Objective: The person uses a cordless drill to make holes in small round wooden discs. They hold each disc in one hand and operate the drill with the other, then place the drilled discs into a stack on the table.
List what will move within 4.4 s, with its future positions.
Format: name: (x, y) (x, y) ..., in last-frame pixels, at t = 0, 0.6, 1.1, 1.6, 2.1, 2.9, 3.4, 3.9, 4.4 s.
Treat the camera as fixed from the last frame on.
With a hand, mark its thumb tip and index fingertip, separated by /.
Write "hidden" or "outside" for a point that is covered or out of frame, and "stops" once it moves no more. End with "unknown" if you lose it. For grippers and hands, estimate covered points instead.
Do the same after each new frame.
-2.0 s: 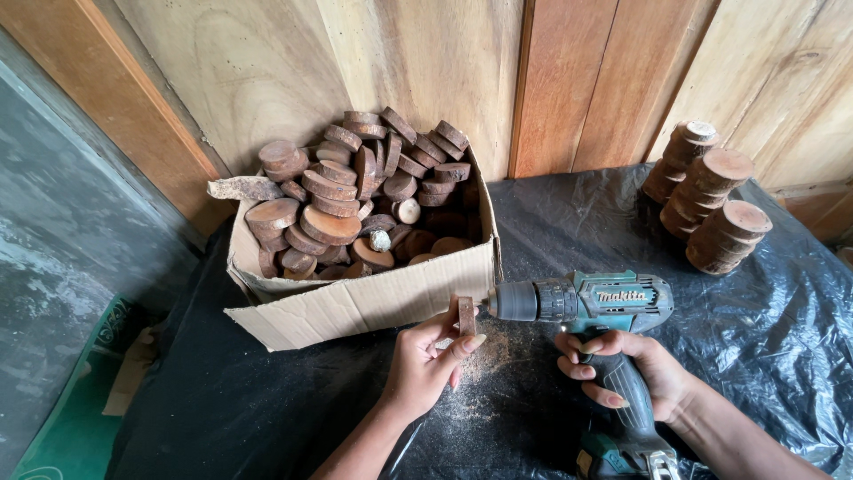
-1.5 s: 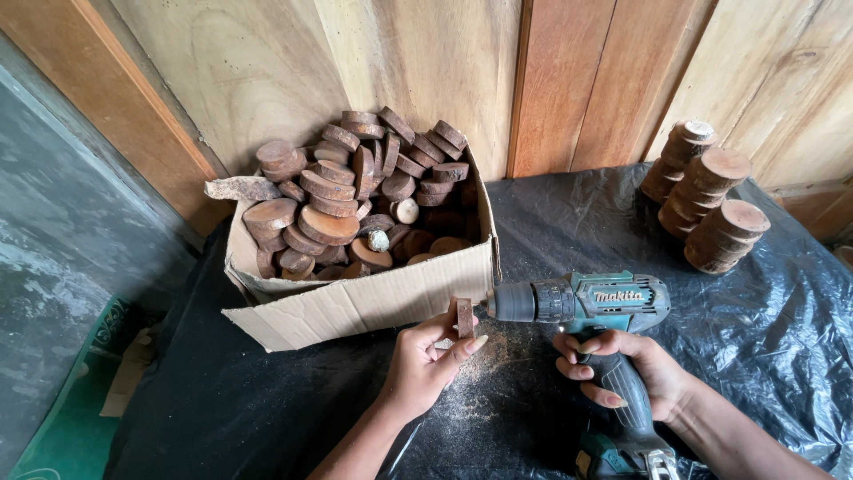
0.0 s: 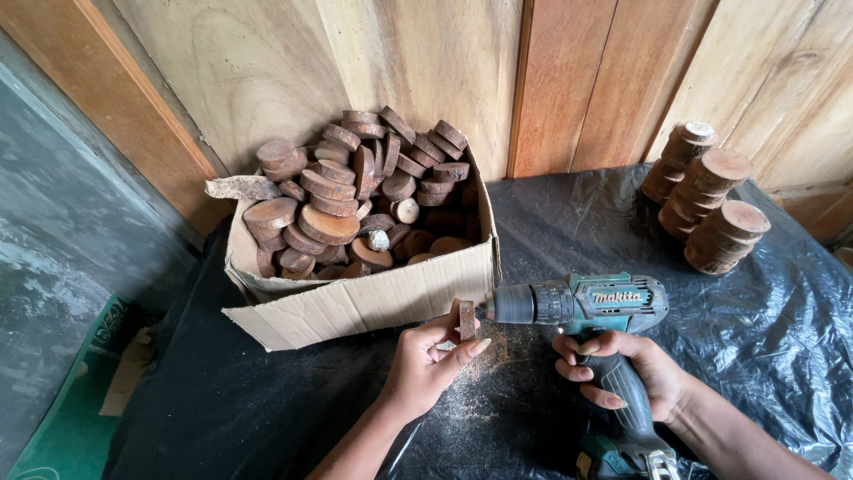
left hand: (482, 346)/(480, 348) (483, 346)/(470, 354) (484, 347)/(480, 345) (486, 347)/(487, 337) (479, 345)/(474, 300) (469, 334)/(474, 307) (475, 339)/(476, 308) (476, 337)/(479, 307) (469, 335)/(470, 301)

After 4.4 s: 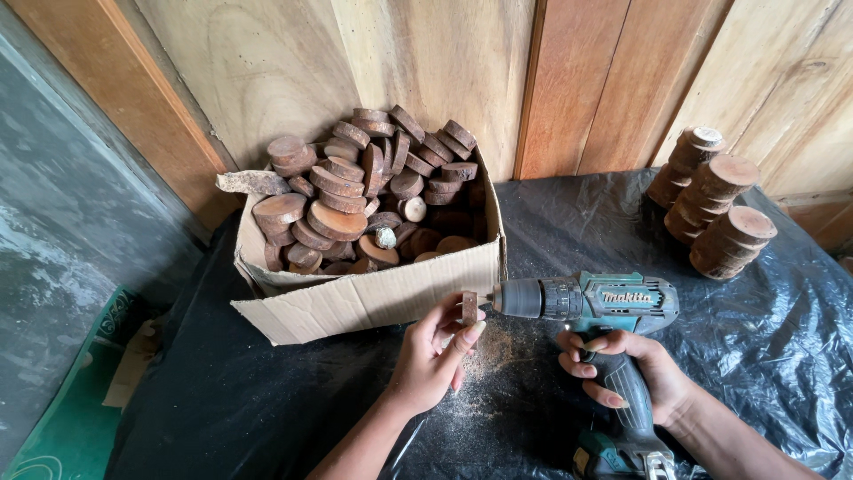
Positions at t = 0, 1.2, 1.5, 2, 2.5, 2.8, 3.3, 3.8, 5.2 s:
teal Makita cordless drill: (613, 331) (610, 331) (612, 331) (616, 330) (611, 332) (610, 333) (612, 332) (613, 332) (595, 340)
round wooden disc with bark edge: (469, 308) (476, 313) (472, 310) (467, 309) (475, 316) (476, 316) (474, 312) (470, 310) (444, 326)
left hand: (476, 332)/(477, 300) (483, 334)/(488, 313) (479, 334)/(484, 308) (475, 329)/(480, 305) (486, 341)/(488, 316) (487, 340)/(487, 312) (483, 333)/(488, 310) (475, 327)/(482, 304) (415, 294)/(479, 312)
right hand: (598, 348)/(586, 350) (594, 348)/(580, 353) (596, 349)/(582, 353) (599, 348)/(585, 350) (593, 349)/(580, 355) (593, 349)/(577, 353) (596, 349)/(581, 352) (600, 349)/(584, 350) (576, 332)/(556, 346)

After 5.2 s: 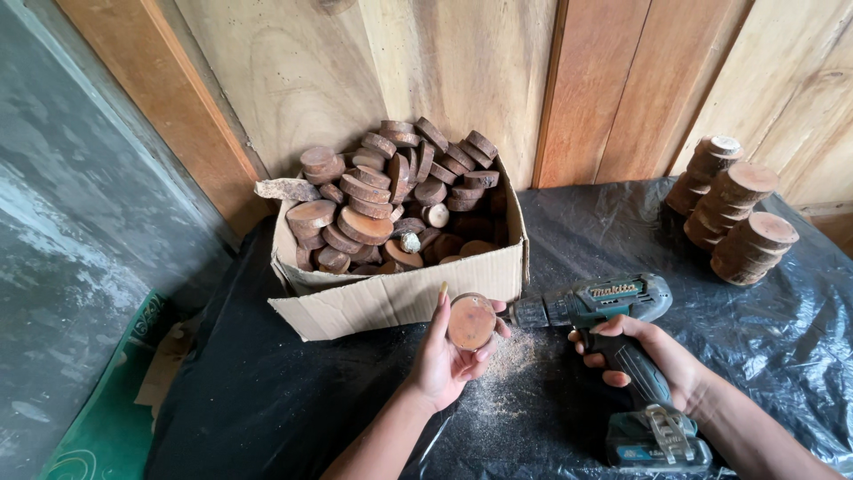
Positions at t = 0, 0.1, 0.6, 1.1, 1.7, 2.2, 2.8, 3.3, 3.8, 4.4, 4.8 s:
round wooden disc with bark edge: (471, 323) (469, 322) (462, 322) (475, 306) (503, 345) (488, 321) (492, 326) (511, 326) (670, 236) (787, 210) (783, 212)
left hand: (443, 292)/(504, 310) (441, 292)/(502, 310) (452, 294)/(487, 312) (467, 306)/(486, 287) (541, 385)/(500, 313) (469, 312)/(503, 301) (458, 301)/(521, 333) (490, 324)/(538, 315) (456, 297)/(482, 307) (455, 304)/(471, 312) (454, 301)/(470, 313)
right hand: (598, 332)/(579, 346) (597, 324)/(575, 342) (613, 334)/(592, 347) (614, 338)/(615, 359) (547, 383)/(564, 339) (530, 312)/(536, 315) (522, 265)/(545, 287) (506, 376)/(498, 300) (650, 267)/(660, 201) (759, 228)/(794, 194) (753, 221)/(782, 198)

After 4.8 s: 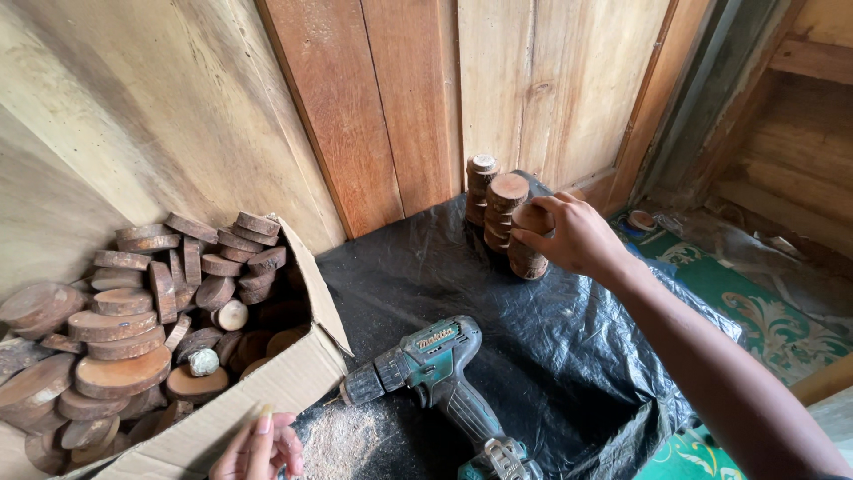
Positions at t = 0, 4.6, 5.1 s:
small round wooden disc: hidden (123, 421) (219, 478)
left hand: (268, 419)/(296, 421) (171, 414)/(120, 397) (192, 456)/(230, 428)

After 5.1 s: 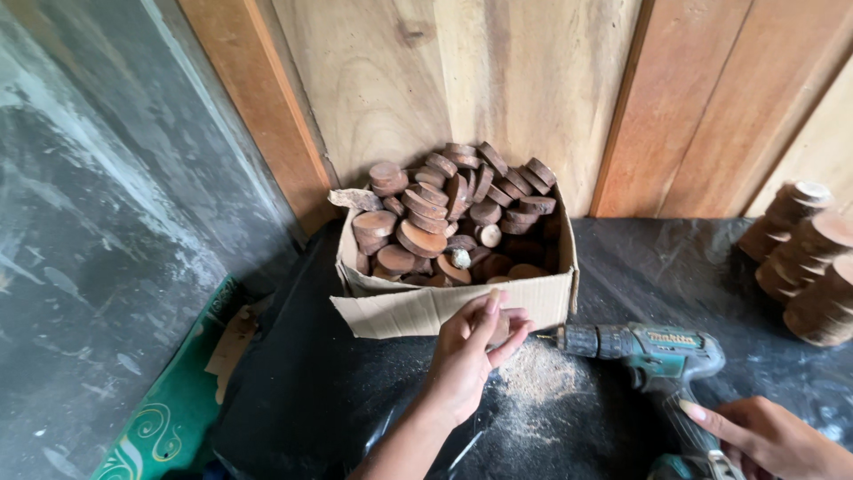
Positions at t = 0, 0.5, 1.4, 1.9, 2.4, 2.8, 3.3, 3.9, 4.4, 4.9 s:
teal Makita cordless drill: (662, 377) (662, 377) (662, 377) (662, 377) (662, 377) (669, 376) (731, 368) (711, 356) (692, 359) (685, 359)
small round wooden disc: (498, 327) (542, 352) (537, 329) (552, 321) (537, 324) (533, 325) (536, 322) (540, 324) (533, 320) (537, 318)
left hand: (496, 302)/(509, 300) (521, 327)/(558, 329) (521, 320)/(559, 318) (536, 317)/(569, 315) (523, 311)/(562, 324) (521, 310)/(559, 321) (522, 314)/(554, 315) (523, 322)/(550, 317) (515, 315)/(544, 313) (515, 313)/(547, 304)
right hand: (684, 409)/(737, 454) (684, 406)/(738, 458) (691, 407)/(726, 451) (663, 406)/(714, 430) (642, 402)/(697, 417) (656, 397)/(650, 398) (741, 401)/(699, 389) (711, 363)/(666, 363) (687, 365)/(643, 372) (678, 364)/(638, 376)

